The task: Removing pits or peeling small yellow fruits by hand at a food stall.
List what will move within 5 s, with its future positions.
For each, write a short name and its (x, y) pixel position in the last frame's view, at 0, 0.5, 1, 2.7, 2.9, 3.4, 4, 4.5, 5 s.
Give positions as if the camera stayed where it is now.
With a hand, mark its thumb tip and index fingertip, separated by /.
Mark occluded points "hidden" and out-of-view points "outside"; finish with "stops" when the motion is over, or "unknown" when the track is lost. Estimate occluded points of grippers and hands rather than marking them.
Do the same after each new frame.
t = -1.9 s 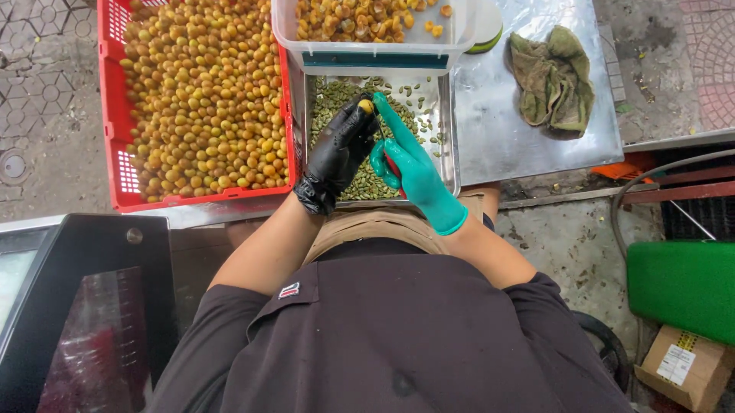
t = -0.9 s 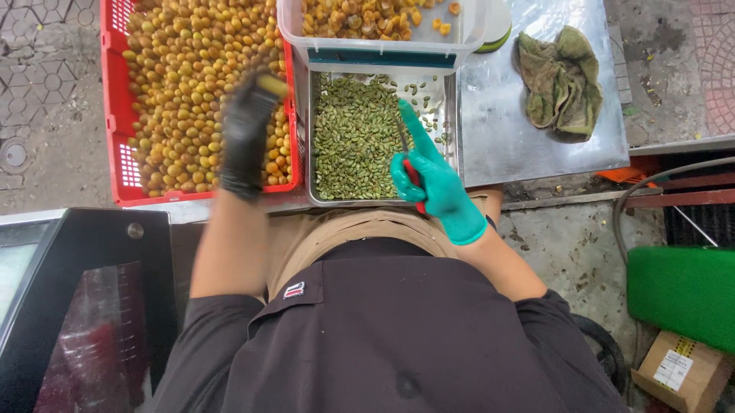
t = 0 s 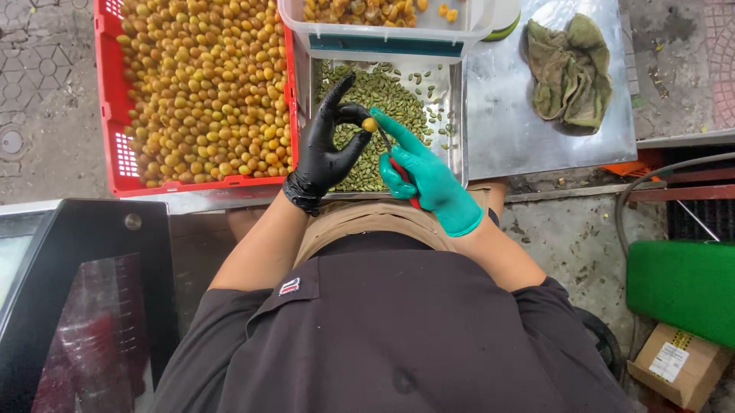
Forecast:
small red-handled knife: (395, 162) (410, 155) (384, 144) (458, 155) (457, 162) (431, 175) (399, 169) (385, 158) (388, 152)
small yellow-orange fruit: (370, 124) (355, 115) (361, 124) hidden hidden hidden hidden hidden hidden
small brownish-orange fruit: hidden hidden hidden hidden hidden hidden (313, 84) (369, 119) (360, 119)
left hand: (369, 135)/(348, 79) (357, 120)/(344, 86) (359, 130)/(351, 94) outside (249, 14)/(251, 1) (261, 50)/(264, 43) (308, 88)/(316, 73) (364, 126)/(370, 109) (355, 125)/(359, 112)
right hand: (392, 152)/(375, 117) (410, 147)/(404, 108) (386, 151)/(385, 107) (444, 156)/(448, 133) (443, 165)/(448, 138) (416, 178)/(420, 142) (398, 160)/(387, 121) (383, 143)/(373, 109) (387, 143)/(380, 107)

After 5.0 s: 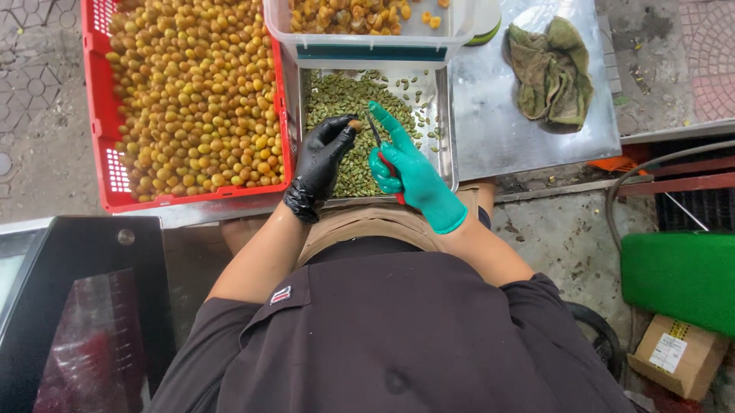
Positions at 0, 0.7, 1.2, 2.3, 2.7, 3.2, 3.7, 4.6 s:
small brownish-orange fruit: (355, 124) (360, 119) (361, 126) (358, 125) (358, 126) (356, 43) hidden hidden
left hand: (351, 130)/(354, 118) (356, 124)/(365, 119) (359, 128)/(367, 125) (358, 128)/(366, 126) (358, 127)/(364, 121) (350, 47)/(357, 41) (291, 45)/(285, 34) (232, 73)/(227, 54)
right hand: (382, 147)/(374, 111) (384, 151)/(380, 111) (383, 153)/(376, 115) (390, 148)/(383, 116) (379, 152)/(368, 118) (399, 144)/(392, 122) (414, 154)/(410, 129) (419, 153)/(414, 129)

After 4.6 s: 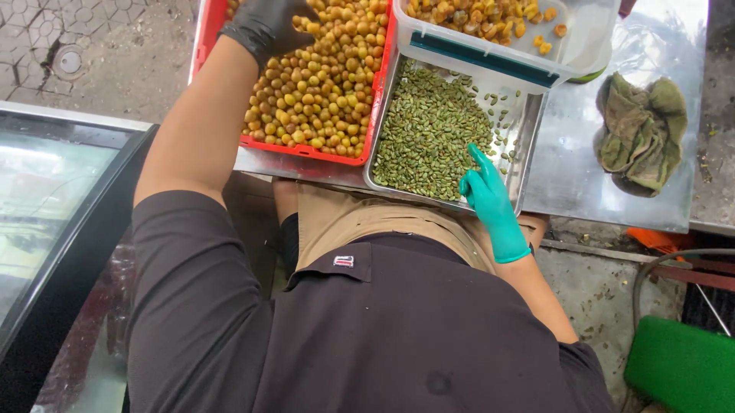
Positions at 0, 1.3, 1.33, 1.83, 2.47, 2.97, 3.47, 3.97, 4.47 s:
small red-handled knife: hidden hidden hidden hidden (450, 143) (454, 146) (462, 151) (450, 157) (448, 152)
small yellow fruit: hidden (424, 107) (425, 105) (428, 116) (429, 133) (427, 126) hidden hidden hidden
small yellow-orange fruit: hidden hidden hidden hidden hidden hidden hidden (339, 53) (408, 85)
left hand: (313, 45)/(313, 25) (427, 114)/(424, 100) (429, 115)/(426, 101) (434, 124)/(435, 113) (430, 138)/(427, 133) (432, 132)/(429, 126) unknown
right hand: (470, 173)/(471, 148) (451, 160)/(448, 129) (452, 158)/(449, 128) (451, 161)/(448, 130) (453, 154)/(461, 120) (453, 156)/(466, 121) (463, 158)/(476, 125) (450, 163)/(460, 129) (451, 156)/(456, 121)

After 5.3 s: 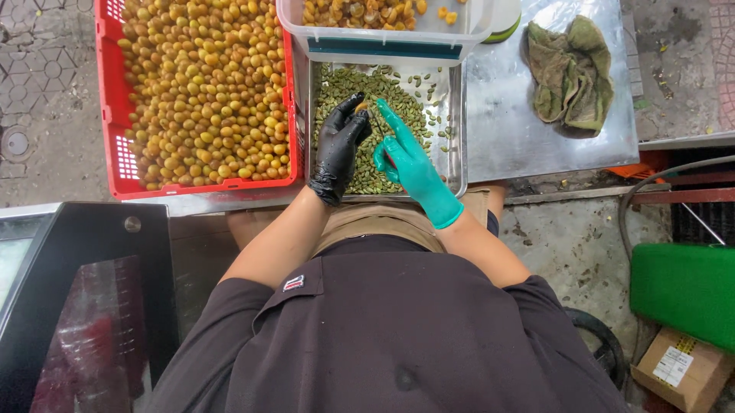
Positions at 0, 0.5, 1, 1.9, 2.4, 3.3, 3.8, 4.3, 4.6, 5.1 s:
small red-handled knife: (386, 155) (387, 152) (406, 154) (401, 161) (384, 155) hidden hidden hidden hidden hidden
small yellow fruit: hidden hidden hidden hidden (348, 98) (363, 108) (368, 111) (345, 61) hidden hidden
left hand: (362, 115)/(361, 98) (360, 114)/(365, 106) (324, 1)/outside (271, 73)/(274, 51) (343, 102)/(348, 91) (363, 111)/(365, 102) (367, 116)/(365, 109) (340, 66)/(341, 50) outside (263, 38)/(254, 11)
right hand: (387, 138)/(380, 105) (387, 136)/(383, 103) (407, 141)/(405, 112) (400, 148)/(393, 123) (384, 140)/(375, 107) (377, 133)/(371, 100) (378, 129)/(369, 101) (388, 139)/(387, 102) (402, 146)/(400, 115) (399, 152)/(394, 121)

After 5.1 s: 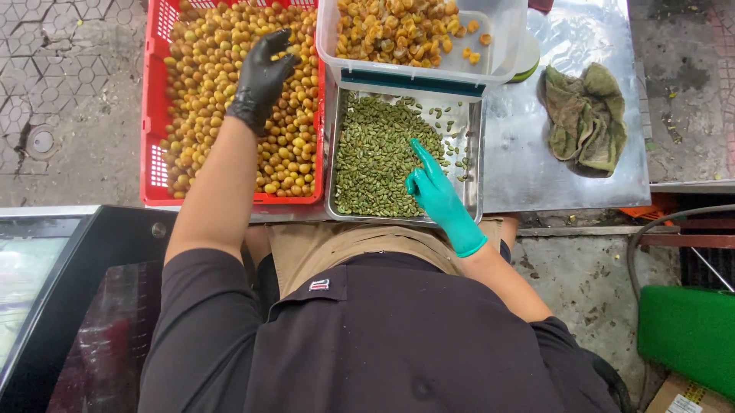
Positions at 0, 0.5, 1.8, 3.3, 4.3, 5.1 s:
small red-handled knife: hidden (407, 172) (402, 170) (401, 156) (407, 153) (420, 155)
small yellow fruit: hidden (368, 120) (391, 132) (383, 130) (382, 135) (381, 146)
left hand: (294, 57)/(287, 32) (364, 129)/(368, 106) (389, 141)/(383, 109) (381, 138)/(374, 116) (378, 143)/(375, 118) (377, 151)/(381, 118)
right hand: (415, 172)/(412, 142) (406, 160)/(395, 125) (403, 156)/(396, 126) (403, 163)/(411, 123) (407, 163)/(414, 126) (419, 165)/(423, 129)

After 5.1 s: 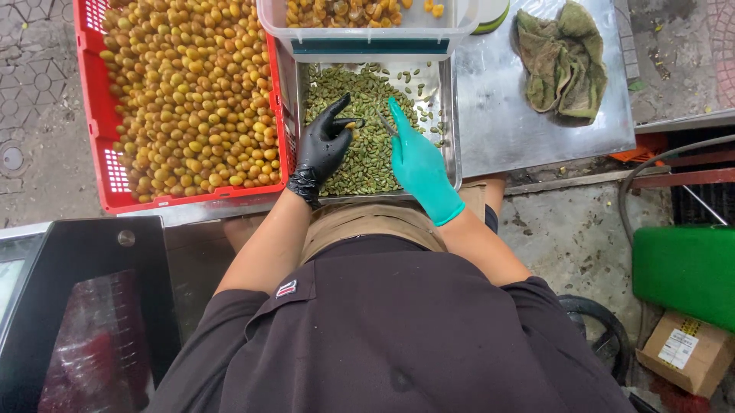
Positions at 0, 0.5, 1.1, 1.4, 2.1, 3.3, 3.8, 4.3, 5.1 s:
small red-handled knife: (390, 131) (373, 136) (397, 156) (408, 163) (401, 170) (396, 176) (378, 171) (375, 161) (380, 156)
small orange fruit: hidden hidden hidden hidden hidden hidden (276, 75) (341, 98) (354, 115)
left hand: (347, 131)/(346, 96) (351, 128)/(346, 93) (327, 24)/(328, 3) (220, 25)/(221, 16) (233, 76)/(236, 72) (238, 82)/(241, 74) (271, 84)/(277, 62) (337, 109)/(338, 94) (344, 110)/(354, 106)
right hand: (392, 141)/(390, 102) (381, 145)/(379, 106) (384, 160)/(395, 118) (390, 165)/(402, 124) (384, 175)/(393, 134) (380, 179)/(385, 136) (373, 162)/(365, 125) (366, 140)/(361, 97) (374, 136)/(371, 102)

